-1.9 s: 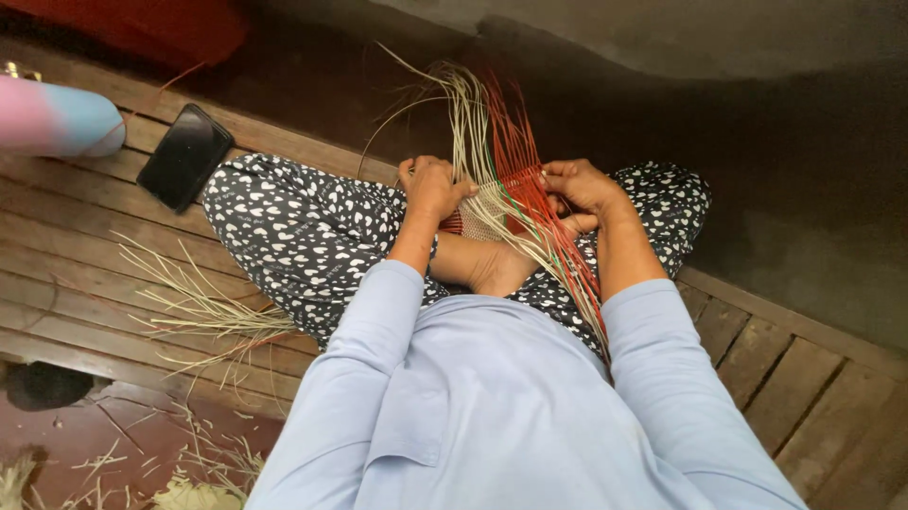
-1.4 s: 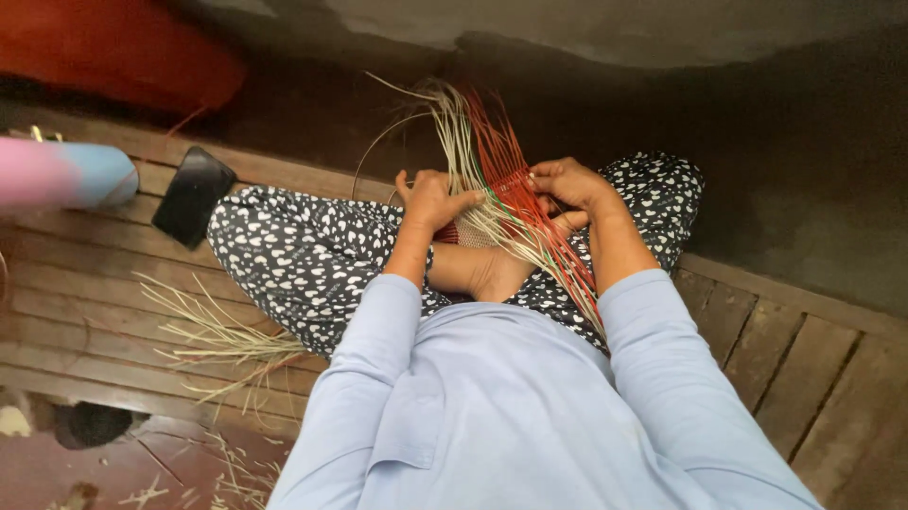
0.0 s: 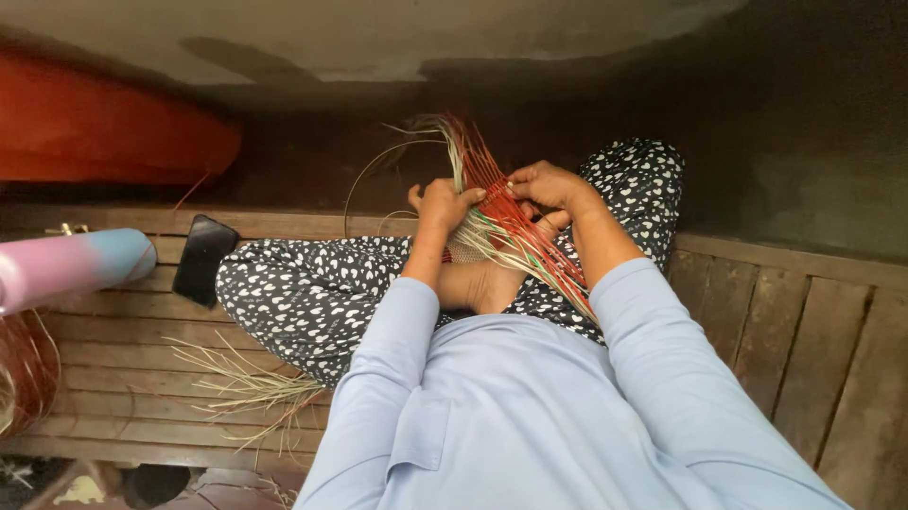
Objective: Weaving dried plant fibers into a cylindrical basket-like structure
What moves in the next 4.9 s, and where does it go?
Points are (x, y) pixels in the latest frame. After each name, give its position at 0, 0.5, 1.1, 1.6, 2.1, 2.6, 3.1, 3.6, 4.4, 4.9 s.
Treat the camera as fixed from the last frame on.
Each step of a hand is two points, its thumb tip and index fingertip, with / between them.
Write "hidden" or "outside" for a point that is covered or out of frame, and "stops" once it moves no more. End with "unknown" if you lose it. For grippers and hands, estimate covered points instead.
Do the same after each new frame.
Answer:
left hand: (485, 190)/(469, 198) (490, 182)/(471, 189) (490, 175)/(471, 183) (494, 165)/(474, 176) (443, 124)/(435, 131) (196, 48)/(156, 58) (435, 225)/(427, 218) (408, 206)/(386, 185) (535, 243)/(529, 231) (536, 248)/(532, 228)
right hand: (505, 194)/(497, 194) (503, 195)/(498, 198) (499, 195)/(493, 197) (499, 195)/(493, 197) (498, 195)/(493, 197) (506, 182)/(495, 175) (504, 176)/(499, 178) (500, 174)/(499, 166) (498, 176)/(498, 166) (482, 166)/(482, 156)

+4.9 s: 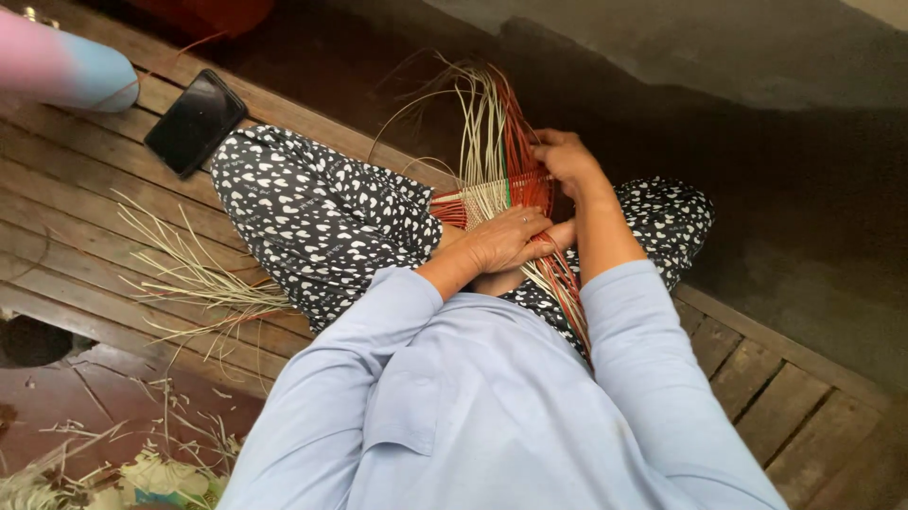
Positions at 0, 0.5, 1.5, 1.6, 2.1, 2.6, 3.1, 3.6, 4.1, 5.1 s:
left hand: (553, 247)/(551, 227) (552, 242)/(553, 222) (544, 172)/(540, 166) (546, 173)/(543, 167) (536, 163)/(532, 160) (544, 165)/(532, 157) (546, 169)/(534, 167) (530, 153)/(520, 153) (560, 171)/(538, 169) (559, 173)/(539, 168)
right hand: (526, 147)/(527, 138) (599, 155)/(601, 132) (545, 153)/(544, 155) (556, 158)/(555, 160) (538, 137)/(535, 141) (626, 124)/(624, 126) (493, 183)/(486, 182) (554, 137)/(548, 142) (579, 164)/(574, 176) (620, 122)/(617, 126)

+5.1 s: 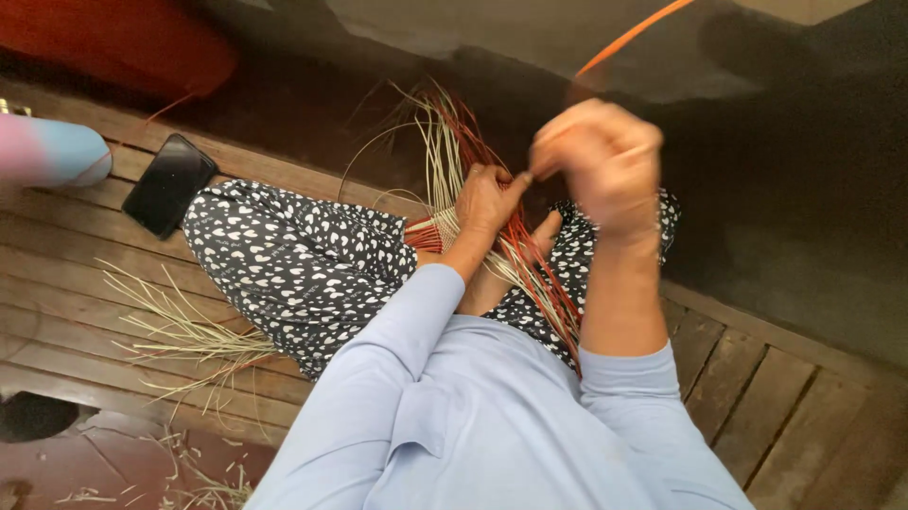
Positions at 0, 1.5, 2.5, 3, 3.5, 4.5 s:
red and cream woven fiber basket: (460, 224) (470, 217) stops
left hand: (524, 185)/(506, 181) (431, 191)/(432, 194) (319, 171)/(318, 177) (405, 188)/(404, 193) (448, 241)/(444, 244) (241, 278)/(235, 280)
right hand: (557, 133)/(555, 138) (505, 157)/(501, 152) (419, 186)/(419, 184) (429, 190)/(423, 193) (499, 144)/(494, 136) (518, 167)/(517, 170)

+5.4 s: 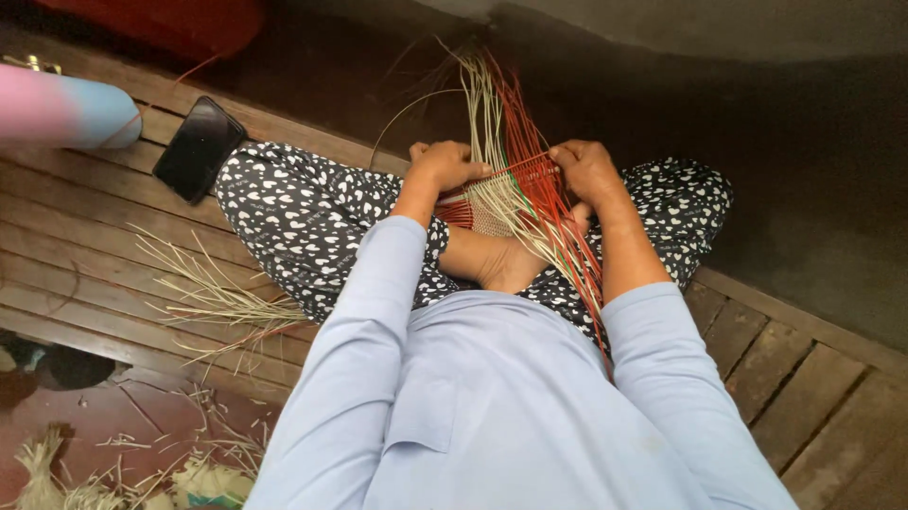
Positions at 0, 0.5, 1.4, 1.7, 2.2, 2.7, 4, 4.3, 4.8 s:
red and cream woven fiber basket: (499, 197) (502, 201) (497, 200) (493, 199) (504, 203) (495, 207) stops
left hand: (488, 167)/(472, 163) (421, 79)/(412, 84) (464, 178)/(460, 176) (461, 172)/(460, 175) (469, 180)/(462, 168) (461, 176)/(459, 173) (459, 178)/(453, 170) (453, 173)/(454, 168) (471, 179)/(457, 177)
right hand: (554, 149)/(549, 153) (553, 151)/(552, 160) (555, 168)/(553, 157) (506, 212)/(482, 188) (499, 67)/(509, 58) (515, 190)/(516, 171) (474, 192)/(481, 182) (472, 199)/(480, 193) (466, 170)/(473, 166)

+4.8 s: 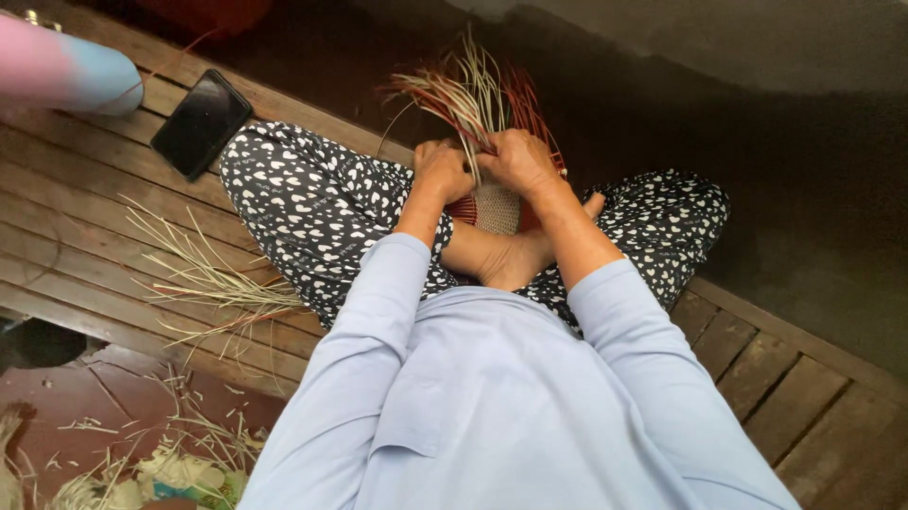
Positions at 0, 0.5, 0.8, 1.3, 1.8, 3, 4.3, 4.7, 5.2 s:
right hand: (475, 159)/(482, 157) (479, 185)/(491, 180) (483, 171)/(489, 170) (480, 187)/(490, 178) (482, 173)/(494, 169) (487, 187)/(497, 177) (491, 165)/(508, 165) (488, 178)/(502, 168) (493, 159)/(507, 157)

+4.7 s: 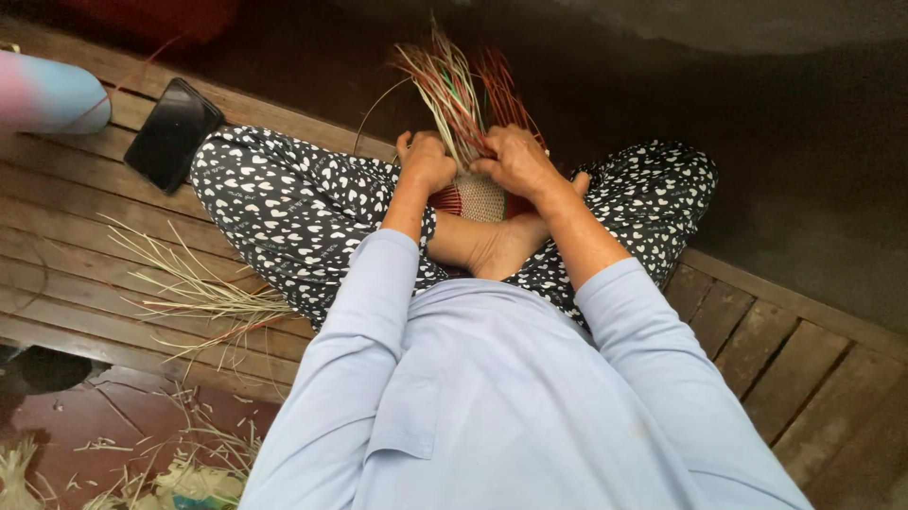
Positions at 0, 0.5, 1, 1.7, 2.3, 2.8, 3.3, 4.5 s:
left hand: (446, 164)/(448, 161) (462, 164)/(455, 158) (464, 161)/(456, 160) (461, 159)/(456, 164) (463, 162)/(460, 169) (476, 167)/(469, 168) (469, 158)/(464, 159) (489, 161)/(485, 161)
right hand: (470, 169)/(483, 157) (473, 148)/(487, 145) (483, 167)/(497, 158) (483, 172)/(493, 162) (484, 159)/(493, 153) (484, 143)/(490, 139) (495, 168)/(502, 162) (497, 151)/(503, 145)

